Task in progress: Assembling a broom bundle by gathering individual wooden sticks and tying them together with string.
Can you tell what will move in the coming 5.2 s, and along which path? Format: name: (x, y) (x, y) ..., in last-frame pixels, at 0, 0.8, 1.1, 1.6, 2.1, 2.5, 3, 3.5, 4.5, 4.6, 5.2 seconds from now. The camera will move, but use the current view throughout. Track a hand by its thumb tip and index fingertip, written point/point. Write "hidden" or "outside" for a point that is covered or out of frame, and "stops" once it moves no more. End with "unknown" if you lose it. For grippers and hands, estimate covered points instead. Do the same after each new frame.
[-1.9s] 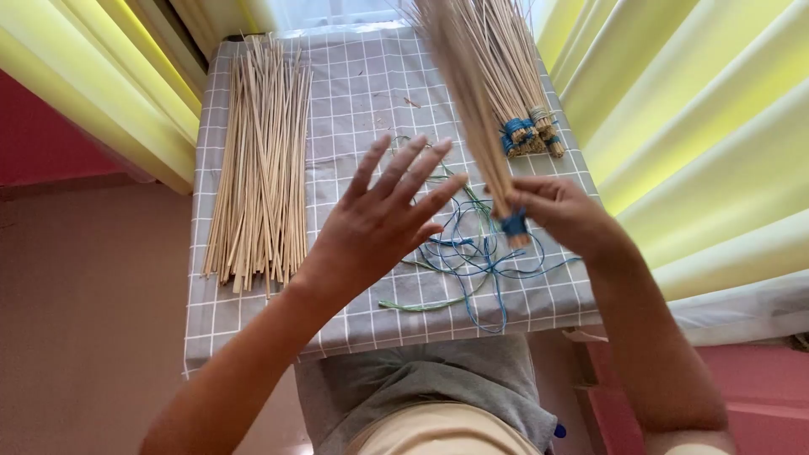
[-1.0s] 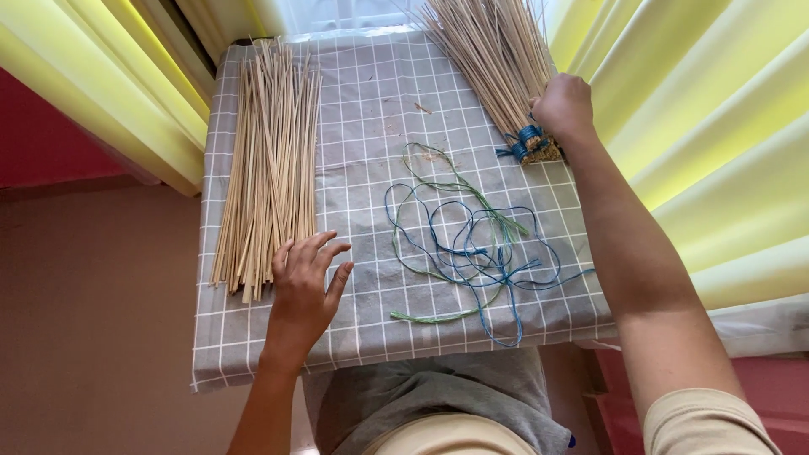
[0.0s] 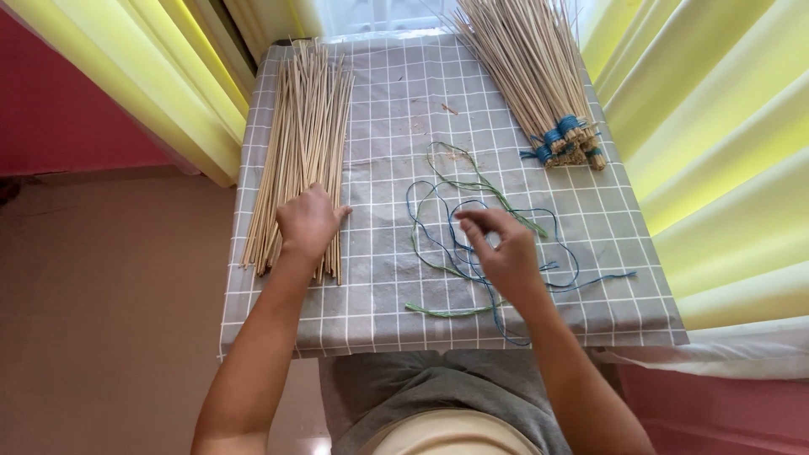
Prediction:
tangle of blue and green strings: (480, 238) (482, 238) (484, 216) (486, 202) (490, 208) stops
untied bunch of thin wooden sticks: hidden hidden hidden hidden (392, 155) (442, 141) (433, 143) (436, 142) (454, 169) (455, 169) (452, 162)
left hand: (347, 213)/(319, 208) (347, 212)/(317, 197) (343, 215)/(323, 211) (342, 215)/(324, 213) (410, 222)/(412, 227) (340, 208)/(319, 205) (335, 213)/(322, 213) (349, 202)/(344, 209) (437, 219)/(436, 213) (438, 220)/(436, 213) (445, 226)/(442, 218)
right hand: (463, 223)/(457, 216) (477, 310)/(465, 287) (481, 268)/(473, 262) (474, 231)/(468, 225) (418, 244)/(406, 248) (450, 246)/(433, 233) (450, 249)/(433, 234) (451, 249)/(434, 235) (442, 244)/(432, 242) (443, 245)/(432, 246) (445, 248)/(435, 260)

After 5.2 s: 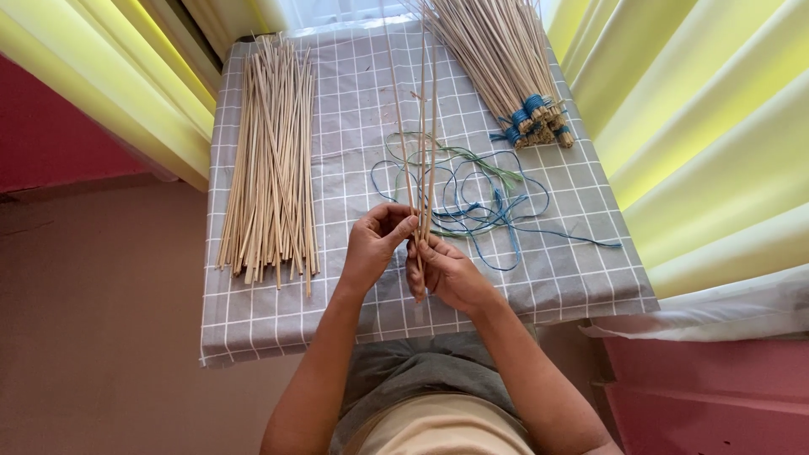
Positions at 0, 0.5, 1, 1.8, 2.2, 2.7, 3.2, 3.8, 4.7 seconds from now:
untied bunch of thin wooden sticks: (421, 152) (381, 138) (355, 135) (367, 130) (426, 132) (421, 132) (407, 138) (433, 139) (424, 140)
left hand: (418, 217)/(416, 209) (401, 193)/(414, 177) (393, 193)/(401, 179) (387, 203)/(392, 201) (315, 200)/(282, 197) (299, 196)/(297, 203) (408, 213)/(408, 211) (307, 204)/(292, 211) (409, 209)/(411, 210)
right hand: (421, 239)/(412, 252) (424, 239)/(398, 250) (459, 227)/(434, 231) (423, 237)/(412, 246) (439, 220)/(425, 240) (437, 225)/(419, 242) (416, 245)/(407, 250) (429, 236)/(421, 246) (423, 240)/(411, 241)

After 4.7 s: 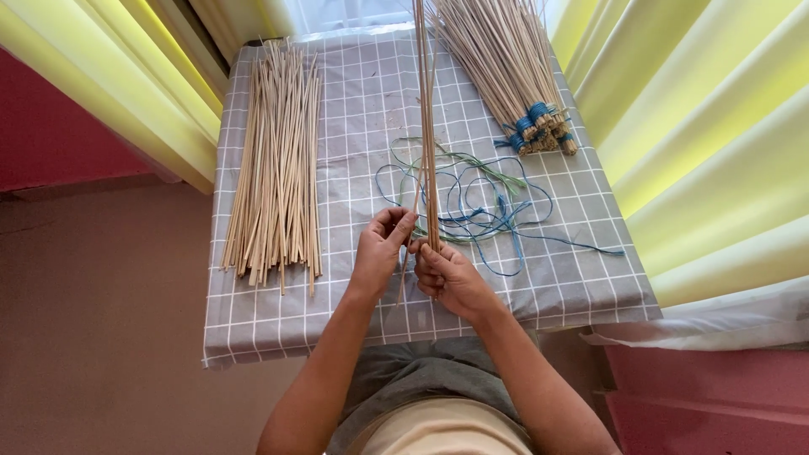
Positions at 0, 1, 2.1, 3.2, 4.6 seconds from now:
left hand: (412, 213)/(415, 214) (317, 217)/(314, 221) (323, 215)/(312, 223) (326, 222)/(308, 224) (317, 212)/(309, 219)

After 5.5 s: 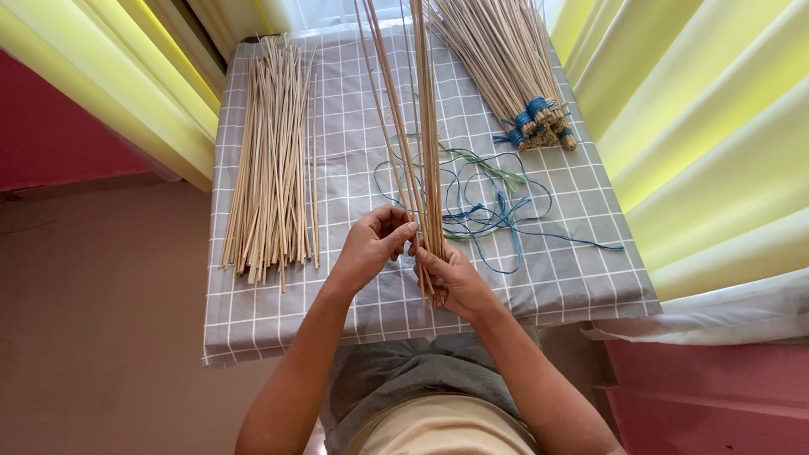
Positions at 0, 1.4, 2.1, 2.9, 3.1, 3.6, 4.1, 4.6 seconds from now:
untied bunch of thin wooden sticks: (427, 152) (436, 148) (436, 155) (444, 150) (447, 151) (443, 152) (436, 153) (452, 154)
left hand: (415, 226)/(413, 223) (327, 212)/(308, 215) (416, 221)/(420, 219) (285, 203)/(269, 209) (280, 209)/(275, 217) (345, 212)/(344, 214) (404, 218)/(405, 207) (422, 239)/(422, 233)

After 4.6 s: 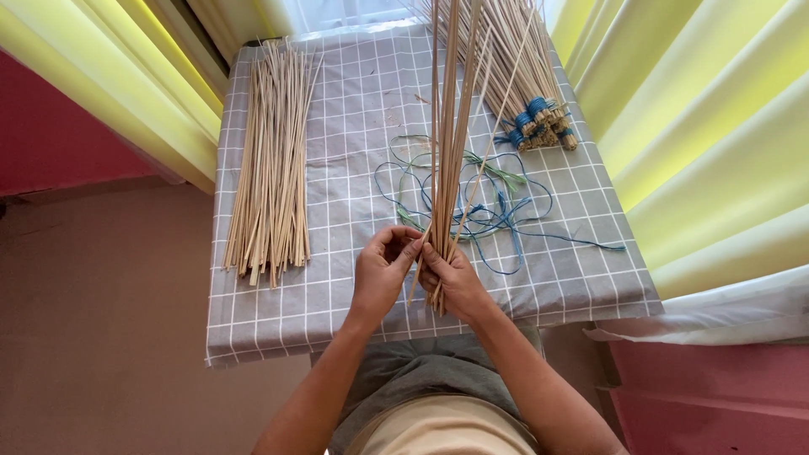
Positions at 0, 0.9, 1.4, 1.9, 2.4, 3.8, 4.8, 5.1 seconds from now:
untied bunch of thin wooden sticks: (450, 154) (441, 150) (438, 151) (424, 156) (432, 153) (425, 161) (436, 154) (434, 155)
left hand: (420, 238)/(420, 233) (299, 208)/(283, 207) (326, 207)/(324, 208) (423, 226)/(417, 223) (329, 214)/(309, 215) (410, 224)/(412, 221) (308, 205)/(299, 213) (323, 208)/(322, 215)
right hand: (425, 242)/(420, 250) (423, 247)/(412, 244) (429, 242)/(419, 242) (427, 245)/(419, 256) (422, 238)/(424, 259) (414, 255)/(413, 252) (423, 248)/(415, 246) (429, 246)/(417, 243)

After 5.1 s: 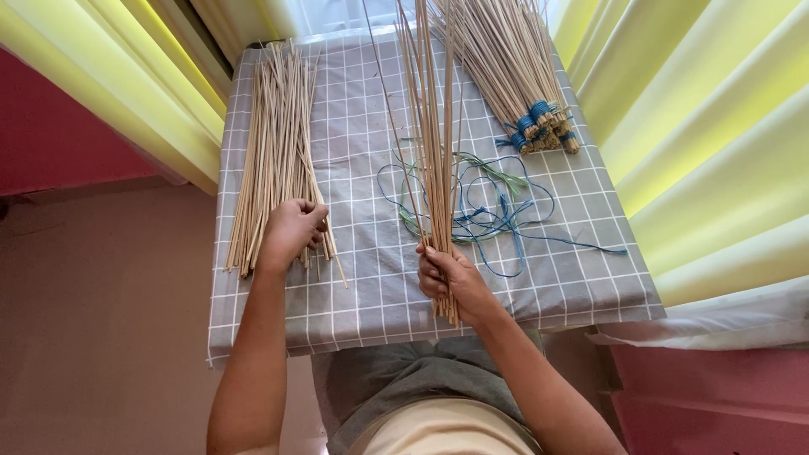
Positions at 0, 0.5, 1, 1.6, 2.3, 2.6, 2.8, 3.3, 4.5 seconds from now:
untied bunch of thin wooden sticks: (436, 159) (430, 161) (415, 162) (445, 159) (448, 161) (437, 160) stops
left hand: (325, 211)/(324, 218) (342, 215)/(341, 225) (414, 232)/(411, 234) (337, 220)/(336, 231) (418, 226)/(417, 232) (323, 217)/(309, 223) (316, 216)/(302, 225) (347, 217)/(345, 219) (329, 214)/(310, 223)
right hand: (430, 250)/(419, 246) (431, 246)/(419, 248) (421, 253)/(415, 262) (426, 244)/(421, 262) (429, 242)/(421, 252) (424, 249)/(414, 251) (425, 251)/(417, 251) (430, 247)/(417, 246) (418, 255)/(412, 266)

